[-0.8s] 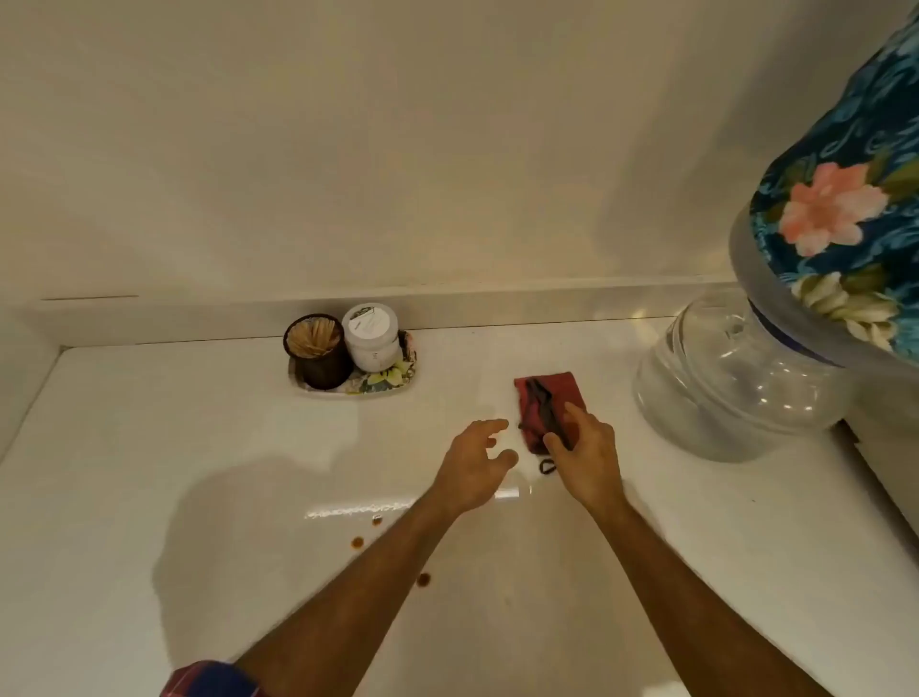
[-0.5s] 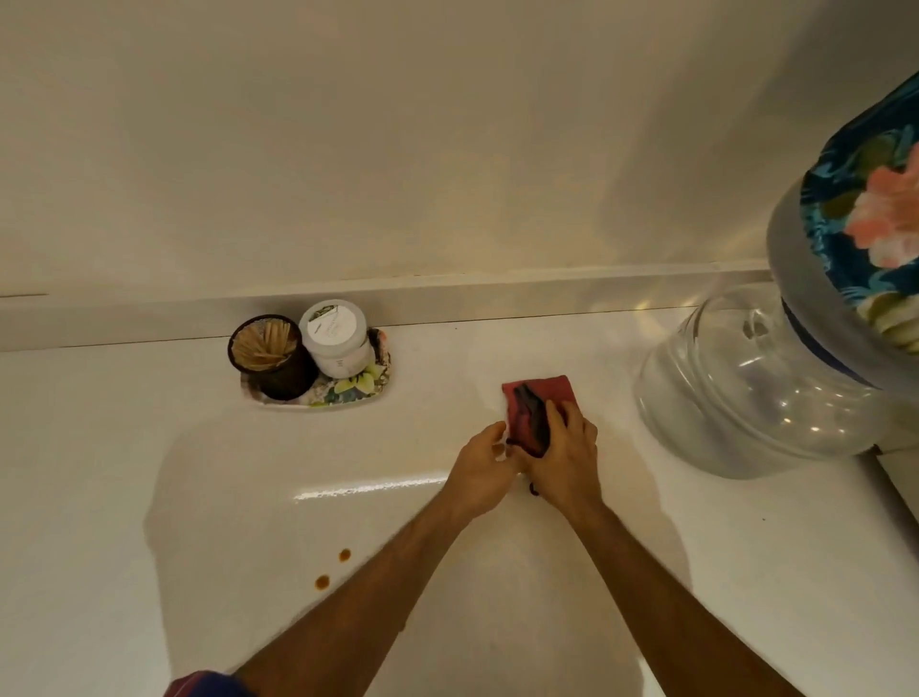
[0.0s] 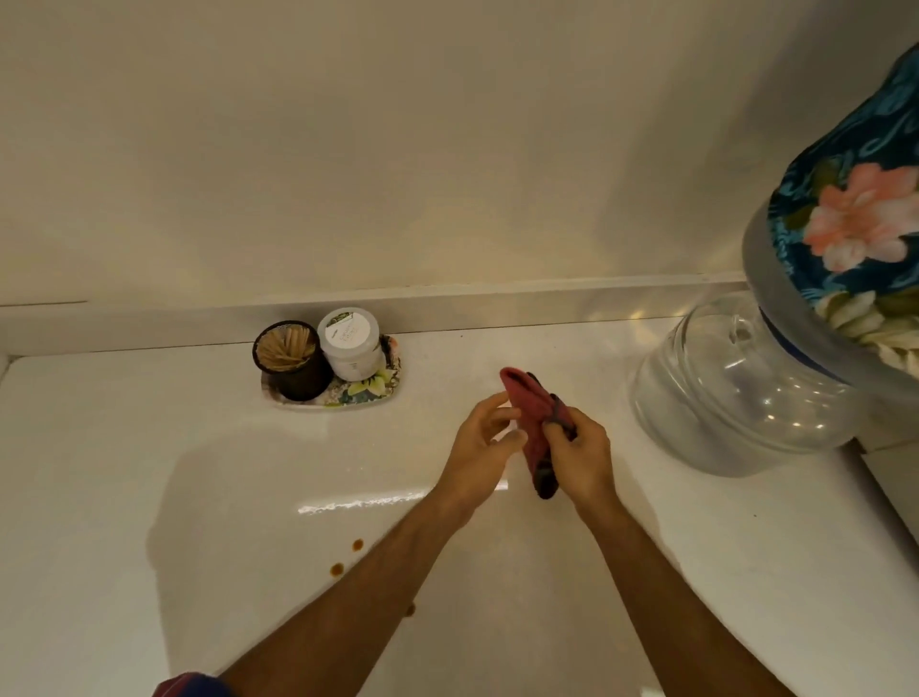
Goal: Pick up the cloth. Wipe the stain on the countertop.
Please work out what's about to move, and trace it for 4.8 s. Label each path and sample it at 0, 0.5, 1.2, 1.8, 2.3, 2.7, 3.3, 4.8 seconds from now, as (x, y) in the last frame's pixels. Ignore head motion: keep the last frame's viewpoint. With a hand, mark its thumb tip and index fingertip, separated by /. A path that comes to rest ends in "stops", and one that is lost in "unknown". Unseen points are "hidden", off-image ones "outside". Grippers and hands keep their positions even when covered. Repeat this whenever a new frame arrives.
red folded cloth: (536, 427) (500, 565) (461, 609) (375, 659) (430, 555) (319, 625) (474, 586) (421, 508)
left hand: (519, 435)/(513, 401) (344, 642)/(323, 572) (264, 673)/(240, 592) (260, 677)/(238, 592) (265, 671)/(239, 591) (267, 673)/(240, 591) (266, 675)/(240, 592) (253, 675)/(241, 595)
right hand: (549, 417)/(537, 413) (523, 573)/(494, 539) (430, 614)/(445, 559) (340, 691)/(351, 608) (387, 551)/(414, 505) (279, 665)/(295, 586) (434, 580)/(461, 530) (385, 511)/(405, 466)

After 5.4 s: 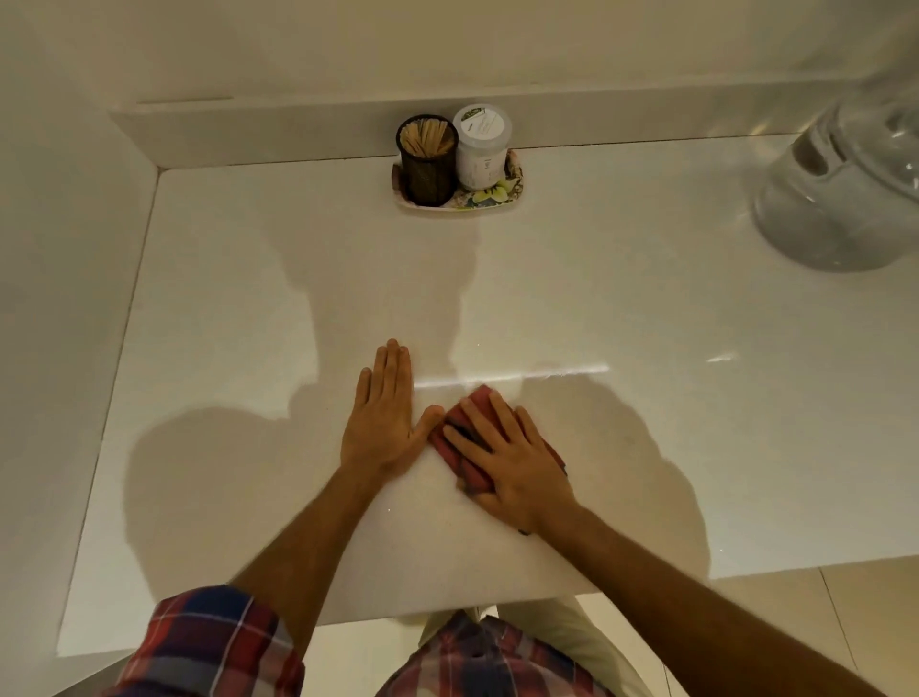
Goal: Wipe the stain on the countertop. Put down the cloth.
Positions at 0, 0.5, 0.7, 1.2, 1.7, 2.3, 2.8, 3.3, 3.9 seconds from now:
red folded cloth: (491, 451) (647, 401) (621, 348) (459, 399) (477, 443) (631, 409) (758, 351) (743, 248) (689, 229)
left hand: (438, 403)/(399, 351) (446, 407)/(402, 352) (448, 407)/(403, 352) (440, 409)/(401, 354) (424, 421)/(415, 389) (605, 411)/(604, 398) (754, 357)/(720, 297) (713, 267)/(703, 218) (674, 244)/(657, 214)
right hand: (460, 482)/(452, 424) (615, 399)/(626, 359) (579, 336)/(601, 304) (413, 429)/(415, 374) (485, 474)/(473, 429) (665, 391)/(637, 368) (786, 323)/(774, 290) (770, 233)/(762, 204) (709, 217)/(708, 197)

